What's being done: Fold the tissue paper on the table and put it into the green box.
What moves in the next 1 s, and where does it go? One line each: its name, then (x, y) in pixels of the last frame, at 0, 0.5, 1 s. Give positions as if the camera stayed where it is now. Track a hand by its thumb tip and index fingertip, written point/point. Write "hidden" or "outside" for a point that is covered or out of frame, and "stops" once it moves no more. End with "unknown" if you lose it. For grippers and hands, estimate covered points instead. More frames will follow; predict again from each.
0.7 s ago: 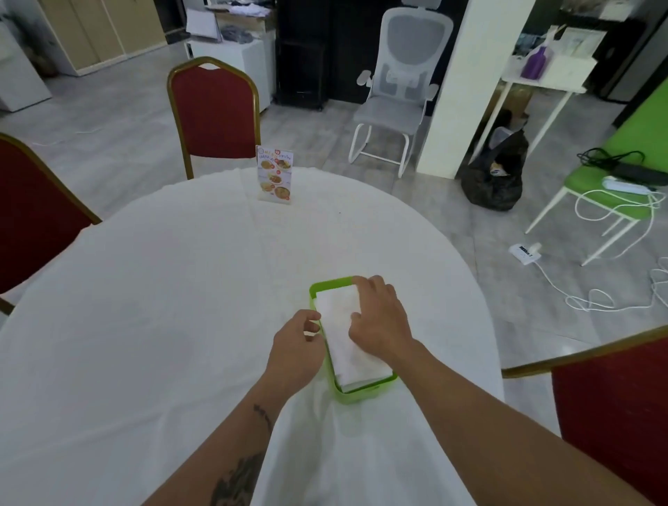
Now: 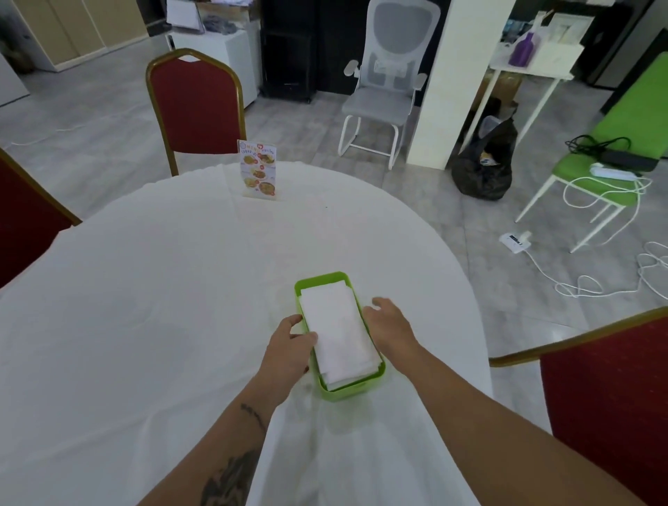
green plastic box with white tissues: (339, 335) (405, 334) (443, 329)
left hand: (311, 335)/(304, 316) (385, 315)/(387, 316) (426, 309)/(426, 305)
right hand: (367, 311)/(362, 308) (428, 316)/(419, 315) (469, 314)/(457, 315)

